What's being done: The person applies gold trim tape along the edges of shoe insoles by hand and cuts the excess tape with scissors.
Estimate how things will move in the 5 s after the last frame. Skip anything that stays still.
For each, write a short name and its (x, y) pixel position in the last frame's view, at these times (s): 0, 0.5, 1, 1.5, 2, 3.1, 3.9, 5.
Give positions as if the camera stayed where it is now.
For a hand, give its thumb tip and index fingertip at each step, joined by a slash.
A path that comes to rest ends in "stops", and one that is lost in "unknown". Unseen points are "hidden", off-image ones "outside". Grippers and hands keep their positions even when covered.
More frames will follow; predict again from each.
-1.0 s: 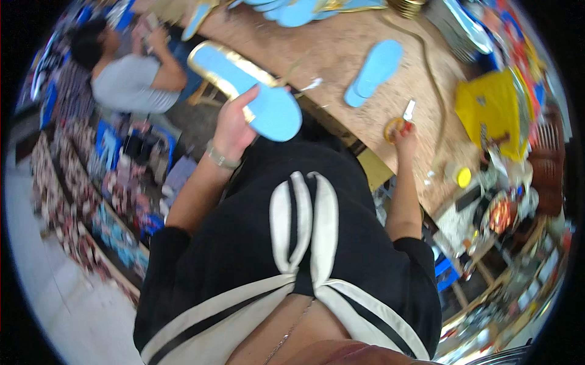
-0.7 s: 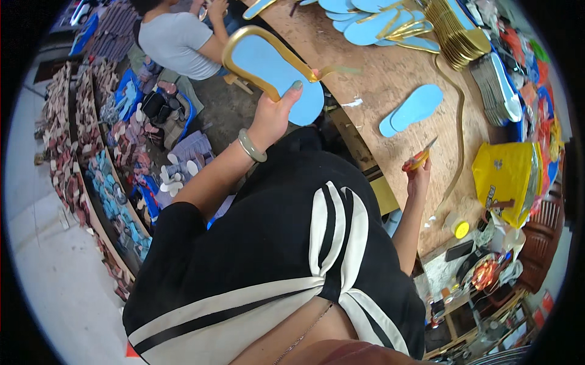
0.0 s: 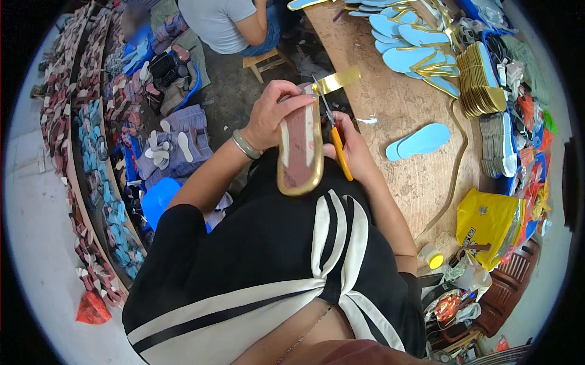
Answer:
blue insole with gold trim: (300, 141) (294, 78) (385, 86) (401, 62) (412, 55) stops
orange-handled scissors: (335, 135) (411, 181) (414, 190) stops
plain light blue insole: (407, 147) (407, 147) (407, 147) (407, 147) hidden (383, 101) (399, 104) (399, 104)
long gold trim tape strip: (460, 160) (460, 160) (460, 160) (460, 160) (460, 160) (460, 160) (429, 149) (404, 115)
left hand: (301, 116)/(311, 98) (307, 85)/(326, 70) (394, 102)/(403, 105) (393, 54)/(392, 60) (387, 97)/(392, 90) (354, 99)/(356, 81) (447, 95)/(452, 99) (379, 123)/(382, 111)
right hand: (318, 150)/(331, 118) (404, 176)/(414, 174) (405, 121)/(390, 124) (393, 113)/(377, 117) (397, 144)/(414, 158) (429, 170)/(436, 173) (394, 195)/(393, 192) (405, 113)/(401, 108)

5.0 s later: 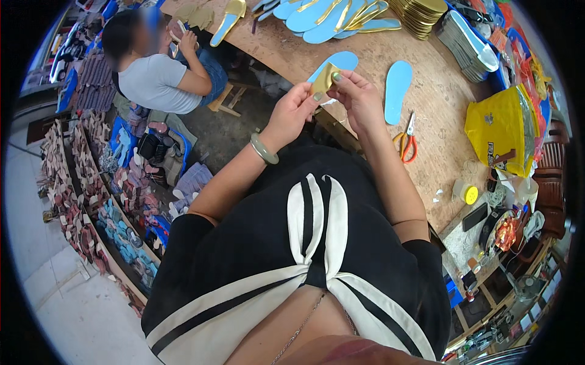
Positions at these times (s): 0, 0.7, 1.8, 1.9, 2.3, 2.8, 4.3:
plain light blue insole: (333, 67) (333, 67) (337, 76) (320, 77) (327, 80) (315, 96) (277, 92)
long gold trim tape strip: (324, 82) (383, 162) (345, 110) (334, 111) (368, 96) (360, 105) (319, 89)
left hand: (320, 101)/(319, 89) (273, 113)/(275, 103) (306, 85)/(318, 67) (313, 66)/(320, 55) (318, 63)/(332, 50) (303, 91)/(314, 69) (268, 89)/(301, 67)
right hand: (337, 77)/(331, 75) (492, 192)/(494, 189) (341, 94)/(336, 90) (328, 101)/(322, 97) (383, 79)/(378, 65) (367, 95)/(363, 82) (323, 113)/(317, 108)

